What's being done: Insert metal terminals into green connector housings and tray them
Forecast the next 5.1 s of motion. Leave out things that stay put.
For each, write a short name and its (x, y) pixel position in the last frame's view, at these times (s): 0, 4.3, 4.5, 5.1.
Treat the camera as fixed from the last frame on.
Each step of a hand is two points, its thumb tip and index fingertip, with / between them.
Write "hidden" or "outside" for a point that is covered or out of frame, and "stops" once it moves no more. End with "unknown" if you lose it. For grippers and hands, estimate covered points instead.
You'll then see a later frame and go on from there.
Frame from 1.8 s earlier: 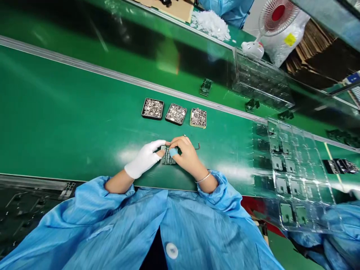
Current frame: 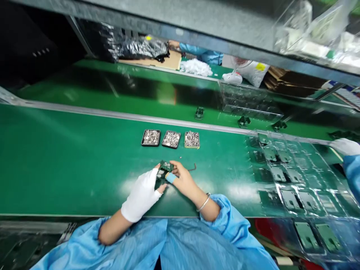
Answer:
green connector housing: (165, 173) (161, 108) stops
right hand: (166, 176)/(170, 161) (130, 211)/(128, 208) unknown

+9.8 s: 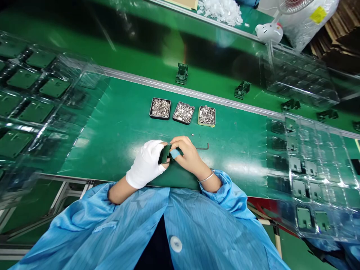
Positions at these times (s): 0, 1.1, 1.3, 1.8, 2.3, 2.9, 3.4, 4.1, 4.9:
black hex key: (201, 149) (201, 149) (201, 149) (201, 149) (201, 149) (201, 149) (201, 149) (201, 149) (194, 148)
small metal terminal: hidden hidden hidden hidden (168, 141) (168, 150) hidden hidden hidden
left hand: (168, 158)/(167, 146) (168, 152)/(168, 144) (169, 152)/(166, 140) (156, 147)/(154, 136) (160, 143)/(163, 144) (165, 148)/(163, 153) (169, 157)/(164, 140) (168, 158)/(167, 141) (166, 156)/(163, 139)
right hand: (174, 151)/(171, 152) (175, 150)/(170, 150) (179, 138)/(175, 136) (188, 114)/(183, 114) (170, 136)/(170, 137) (167, 151)/(169, 152) (174, 150)/(174, 152) (176, 150)/(170, 149) (187, 147)/(181, 146)

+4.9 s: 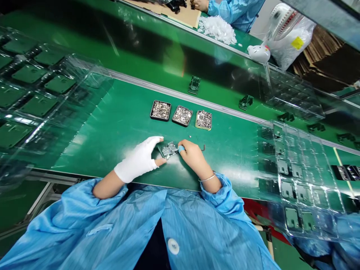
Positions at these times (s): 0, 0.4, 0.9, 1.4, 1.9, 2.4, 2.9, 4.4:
black hex key: (191, 149) (184, 148) (182, 149) (186, 151) (192, 150) (198, 148) stops
right hand: (184, 147)/(179, 147) (188, 151)/(179, 149) (183, 152)/(177, 152) (184, 151)/(180, 152) (184, 145)/(180, 144) (211, 128)/(208, 128) (192, 135)/(188, 133) (168, 165)/(168, 143)

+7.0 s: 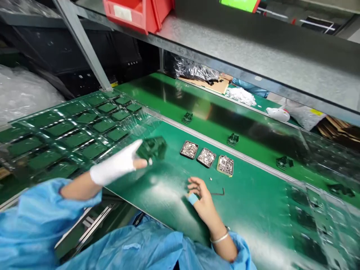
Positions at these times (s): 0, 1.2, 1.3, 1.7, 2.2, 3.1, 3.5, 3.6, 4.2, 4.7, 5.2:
green connector housing: (152, 149) (191, 189) (191, 189) (191, 189) (191, 189) (191, 189) (191, 189) (191, 189) (183, 186) (184, 189) (186, 190)
small metal terminal: hidden hidden hidden hidden (199, 174) (201, 189) (198, 193) (196, 194) hidden hidden hidden
left hand: (151, 159)/(150, 144) (185, 150)/(184, 151) (185, 151)/(184, 151) (185, 149)/(184, 150) (201, 173)/(195, 175) (202, 188)/(199, 190) (199, 191)/(190, 195) (196, 193)/(189, 196) (187, 190)/(188, 176) (188, 195)/(190, 183) (187, 191)/(191, 181)
right hand: (186, 195)/(188, 181) (192, 191)/(194, 174) (192, 191)/(193, 174) (192, 190)/(192, 174) (202, 186)/(200, 177) (204, 192)/(205, 186) (201, 195)/(198, 193) (197, 198)/(197, 197) (202, 185)/(201, 186) (194, 190)/(192, 191) (194, 188)/(193, 190)

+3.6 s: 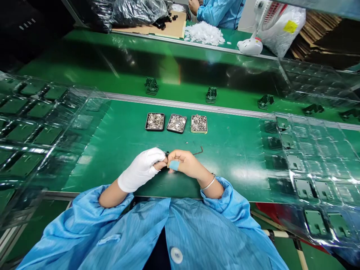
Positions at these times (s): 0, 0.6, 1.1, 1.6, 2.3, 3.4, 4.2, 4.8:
green connector housing: (167, 157) (159, 159) (159, 162) (161, 161) (166, 159) (165, 165) stops
small metal terminal: hidden hidden hidden hidden hidden hidden (179, 123) (168, 146)
left hand: (166, 161)/(164, 166) (163, 161)/(161, 149) (165, 164)/(163, 154) (162, 162)/(165, 152) (170, 162)/(167, 149) (162, 158)/(164, 154) (153, 151)/(157, 149) (165, 145)/(167, 145)
right hand: (165, 165)/(169, 164) (174, 151)/(174, 152) (168, 158)/(167, 160) (168, 157)/(166, 159) (174, 156)/(169, 153) (171, 155)/(164, 152) (180, 127)/(177, 127) (171, 145)/(171, 146)

